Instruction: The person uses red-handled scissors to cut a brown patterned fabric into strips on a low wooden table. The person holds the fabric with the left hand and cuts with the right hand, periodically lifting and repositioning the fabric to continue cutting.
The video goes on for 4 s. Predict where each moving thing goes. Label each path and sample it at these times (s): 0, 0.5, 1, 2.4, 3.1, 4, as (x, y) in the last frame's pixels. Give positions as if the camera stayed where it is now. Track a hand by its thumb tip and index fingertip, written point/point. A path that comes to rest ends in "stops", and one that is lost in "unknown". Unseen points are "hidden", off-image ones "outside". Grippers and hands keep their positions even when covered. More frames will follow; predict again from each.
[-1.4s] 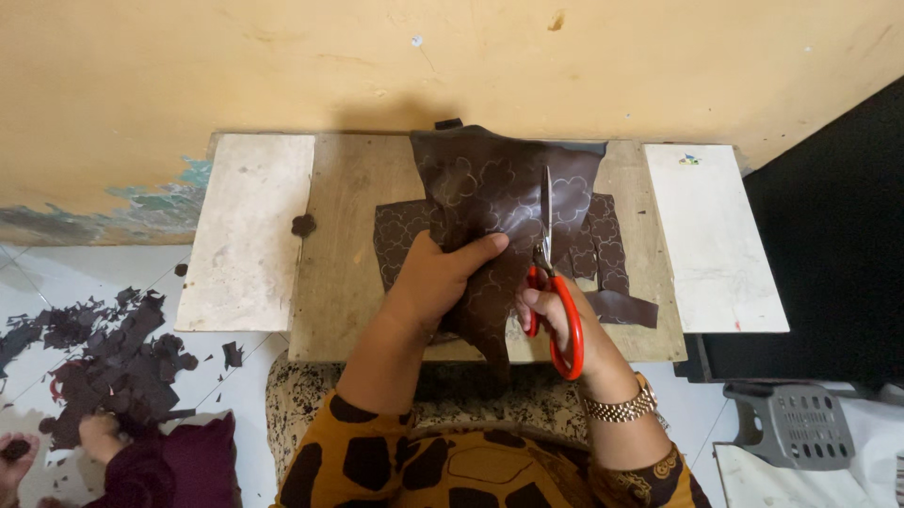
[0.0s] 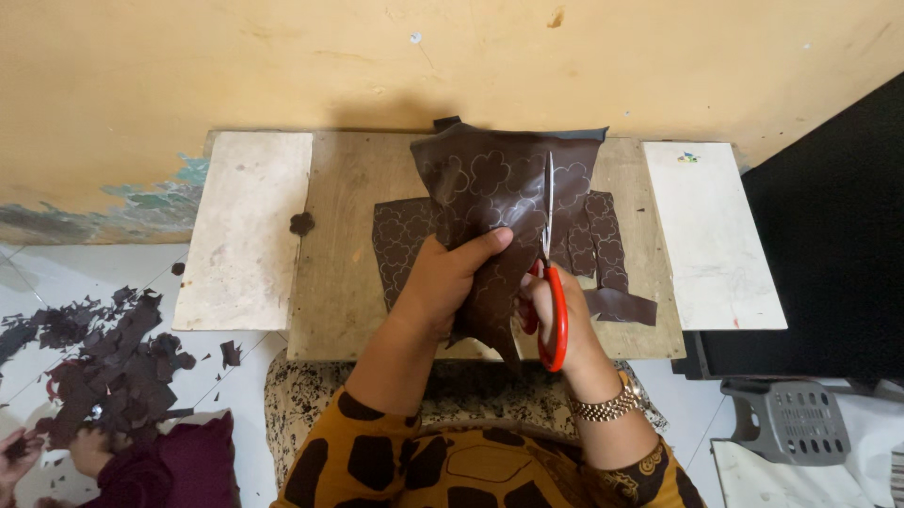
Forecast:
red-handled scissors: (547, 265) (575, 262) (574, 284) (541, 289) (545, 281) (541, 232)
brown patterned fabric sheet: (506, 219) (518, 223) (530, 238) (489, 295) (514, 300) (523, 301)
left hand: (503, 234)/(509, 219) (499, 223)/(412, 193) (513, 195)/(488, 202) (499, 227)/(504, 234) (506, 235)/(504, 235) (506, 228)/(512, 236)
right hand: (529, 278)/(527, 291) (556, 280)/(543, 283) (563, 318)/(557, 315) (557, 313)/(557, 349) (526, 319)/(496, 291) (541, 323)/(526, 301)

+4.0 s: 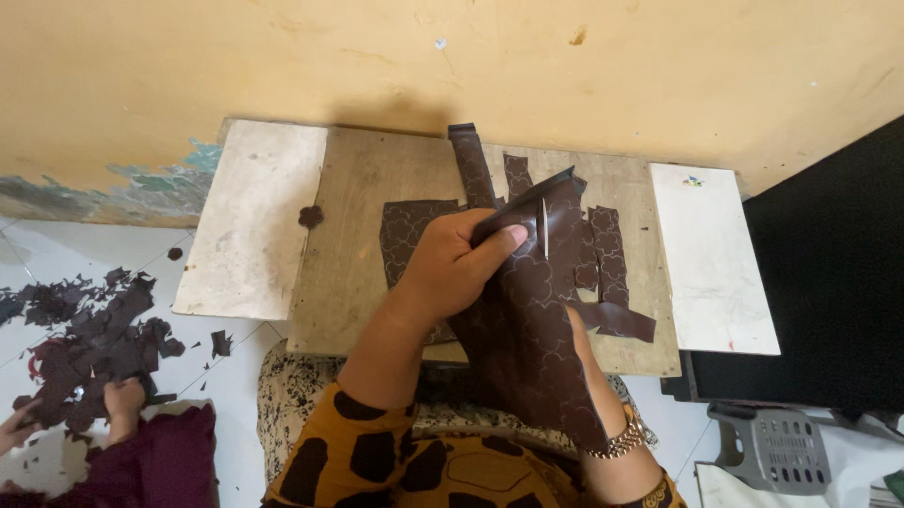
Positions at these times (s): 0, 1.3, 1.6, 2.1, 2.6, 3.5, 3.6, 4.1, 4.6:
red-handled scissors: (547, 243) (541, 283) (548, 257) (547, 291) (545, 295) (539, 301) (539, 300) (534, 289) (536, 281)
brown patterned fabric sheet: (528, 308) (512, 311) (520, 309) (513, 310) (506, 318) (490, 318) (491, 319) (484, 316) (490, 309)
left hand: (517, 235)/(521, 243) (512, 228)/(512, 230) (523, 226)/(518, 229) (521, 224)/(517, 224) (523, 236)/(522, 236) (514, 243)/(506, 256) (514, 241)/(503, 258) (511, 241)/(507, 254) (514, 229)/(515, 242)
right hand: (541, 332)/(527, 310) (531, 327)/(499, 307) (528, 312)/(503, 302) (526, 326)/(512, 316) (529, 327)/(506, 312) (532, 318)/(519, 323) (532, 314)/(521, 325) (527, 310)/(522, 321) (528, 292)/(523, 306)

